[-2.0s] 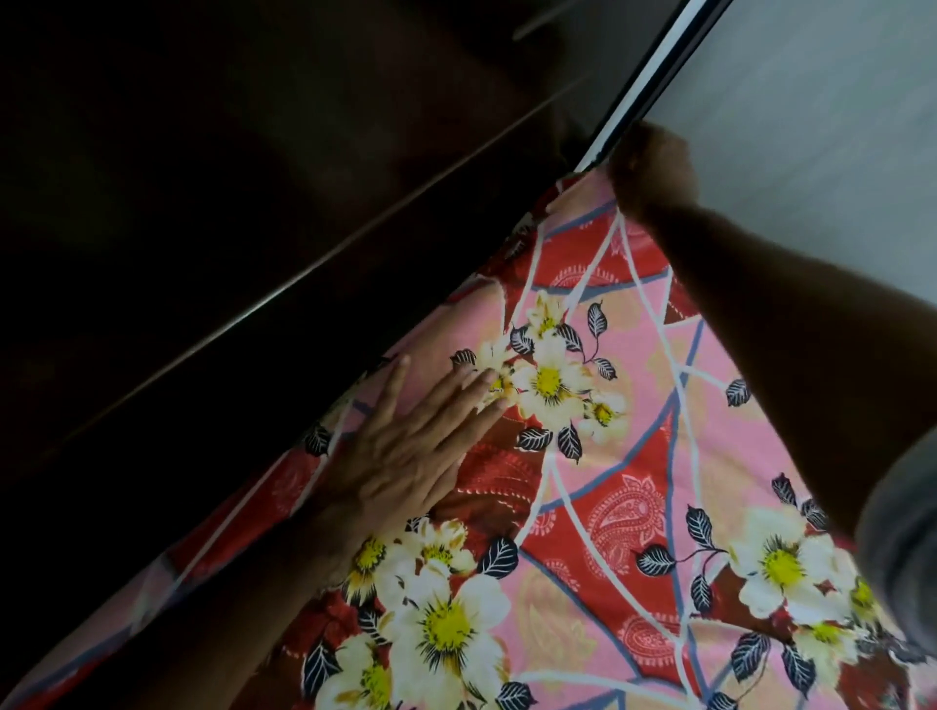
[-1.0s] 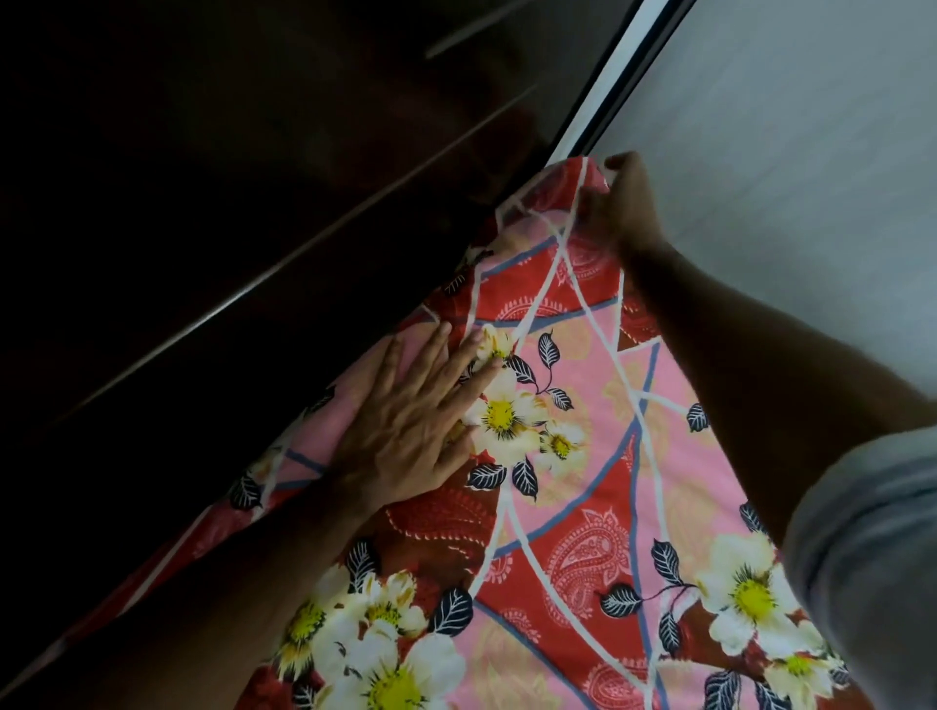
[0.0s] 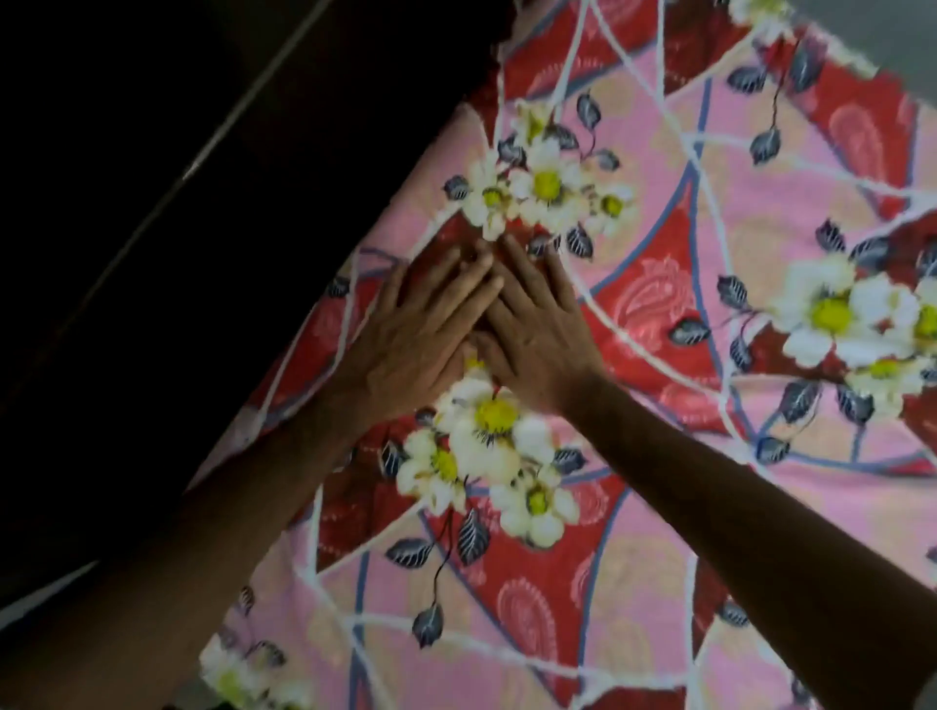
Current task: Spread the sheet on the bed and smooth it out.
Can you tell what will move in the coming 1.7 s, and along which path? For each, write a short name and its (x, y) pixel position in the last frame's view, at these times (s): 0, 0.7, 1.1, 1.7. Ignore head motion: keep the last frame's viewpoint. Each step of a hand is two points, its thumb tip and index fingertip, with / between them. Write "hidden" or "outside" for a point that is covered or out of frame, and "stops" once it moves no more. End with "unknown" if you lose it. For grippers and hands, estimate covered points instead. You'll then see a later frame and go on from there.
pink and red floral bedsheet: (615, 366) (546, 601) (454, 645) outside
left hand: (470, 335)/(489, 272) (197, 615)/(133, 590) (196, 641)/(208, 622) (220, 706)/(273, 675)
right hand: (474, 328)/(477, 266) outside outside (181, 658)/(143, 643)

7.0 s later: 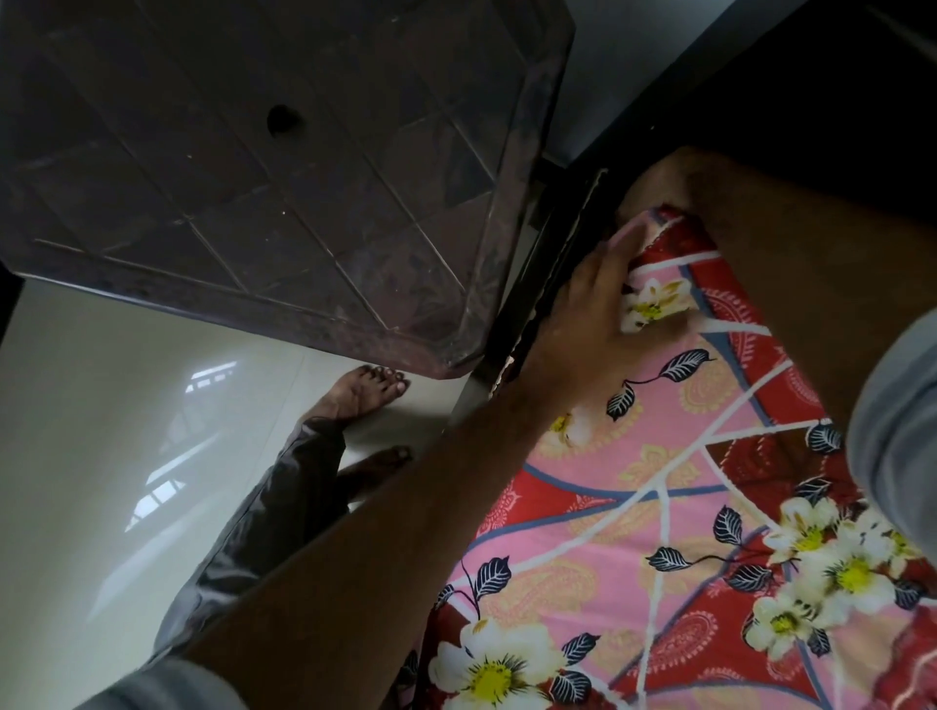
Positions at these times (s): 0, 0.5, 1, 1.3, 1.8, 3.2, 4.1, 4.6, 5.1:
pink and red floral bedsheet: (674, 512) (677, 505) (661, 544) (645, 597) outside outside outside outside outside
left hand: (695, 318)/(637, 233) (708, 252)/(634, 223) (675, 233)/(623, 225) (606, 361)/(589, 325) (445, 541)/(463, 544) outside outside outside outside

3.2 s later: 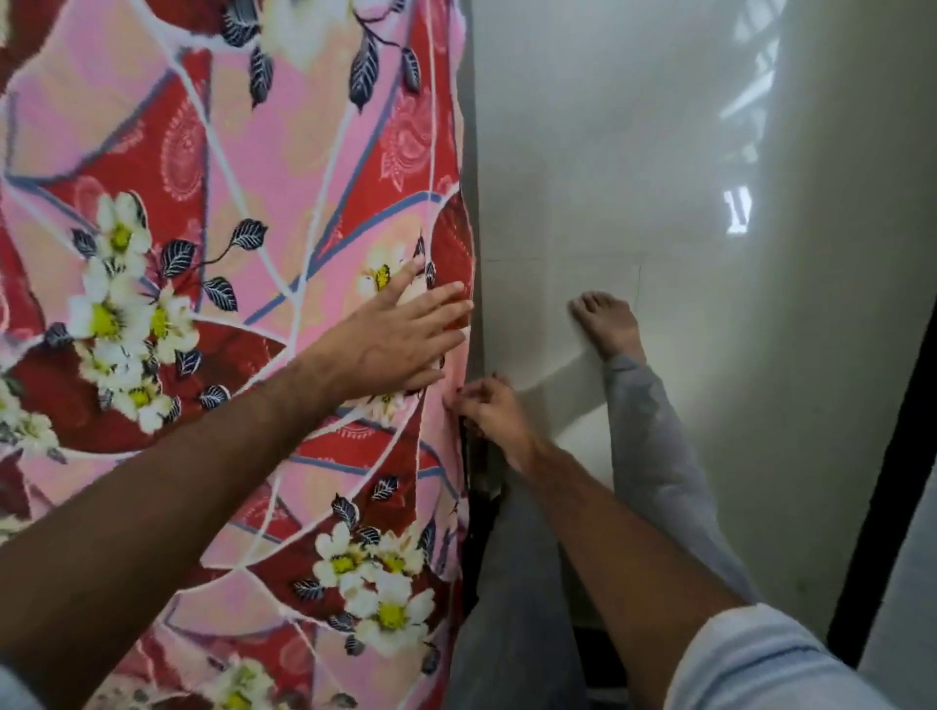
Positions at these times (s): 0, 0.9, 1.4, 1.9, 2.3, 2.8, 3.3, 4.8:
pink and red floral bedsheet: (234, 322) (304, 303) (299, 298) (289, 281) (298, 280) (294, 297) (316, 329) outside
left hand: (444, 366)/(457, 324) (444, 413)/(442, 374) (452, 414)/(446, 363) (456, 414)/(449, 358) (460, 397)/(454, 362) (456, 397)/(437, 366) (455, 390)/(431, 365) outside
right hand: (447, 402)/(460, 401) (504, 378)/(502, 384) (440, 446)/(452, 425) (445, 415)/(438, 418) (457, 420)/(448, 414) (447, 423)/(435, 424) (455, 511)/(451, 493) (404, 22)/(428, 47)

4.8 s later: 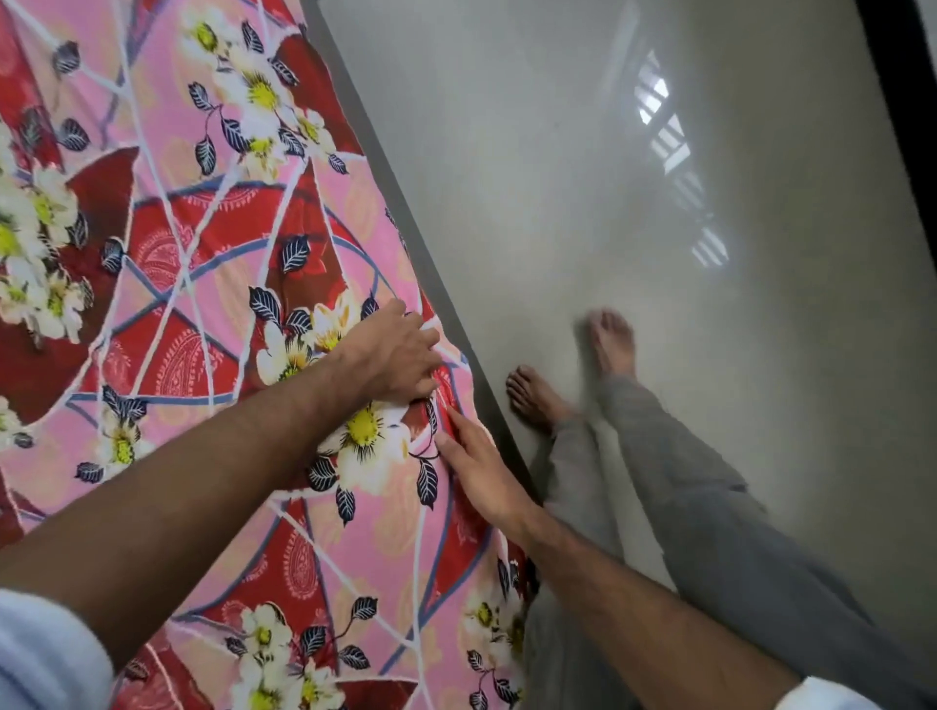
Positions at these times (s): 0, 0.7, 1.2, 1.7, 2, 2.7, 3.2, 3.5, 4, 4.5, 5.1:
pink and red floral bedsheet: (234, 351) (248, 300) (250, 298) (267, 342) (284, 357) (124, 194) (27, 23) (58, 34) outside outside outside
left hand: (445, 376)/(427, 359) (443, 360)/(421, 349) (445, 365)/(434, 354) (445, 370)/(420, 354) (448, 366)/(421, 356) (398, 229)/(368, 240) (255, 12)/(259, 4) (272, 9)/(271, 10) (275, 12)/(263, 11) (243, 32)/(249, 12) (271, 22)/(246, 18)
right hand: (434, 428)/(447, 405) (438, 414)/(424, 416) (441, 399)/(429, 415) (439, 408)/(433, 412) (506, 488)/(489, 488) (459, 279)/(446, 271) (262, 69)/(253, 74) (270, 47)/(284, 70) (285, 52)/(282, 82) (250, 7)/(252, 43) (281, 53)/(266, 89)

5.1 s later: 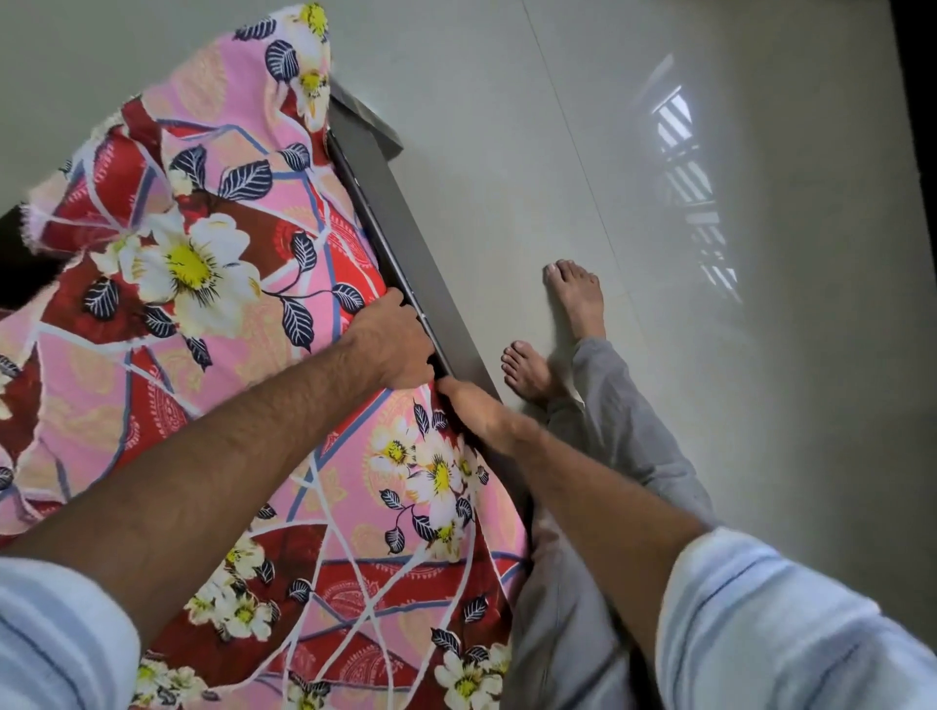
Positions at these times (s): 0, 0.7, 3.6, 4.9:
pink and red floral bedsheet: (256, 373) (229, 396) (204, 362) (23, 376)
left hand: (432, 369)/(401, 353) (417, 354)/(397, 359) (256, 156)/(287, 190) (163, 222)/(174, 219)
right hand: (437, 388)/(423, 417) (459, 401)/(471, 411) (303, 159)/(295, 167) (214, 142)/(210, 129)

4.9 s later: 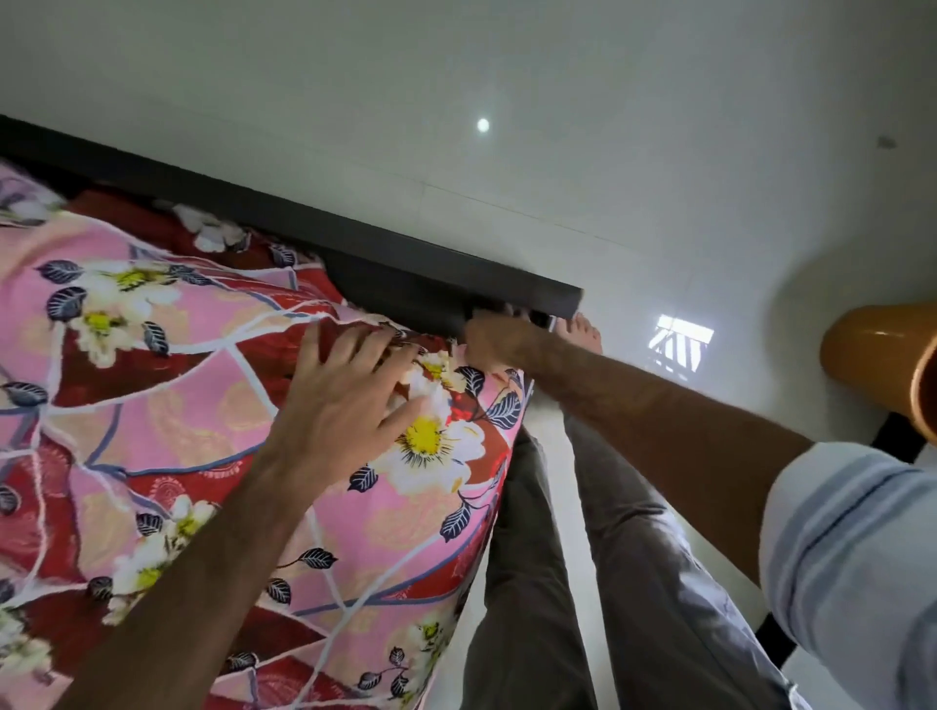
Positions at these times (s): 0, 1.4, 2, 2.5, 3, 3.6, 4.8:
pink and red floral bedsheet: (220, 447) (46, 472) outside outside outside outside outside
left hand: (420, 391)/(407, 351) (150, 292)/(84, 287) (153, 260)/(11, 283) (36, 260)/outside outside outside outside
right hand: (497, 354)/(516, 374) (132, 262)/(103, 262) outside outside outside outside outside

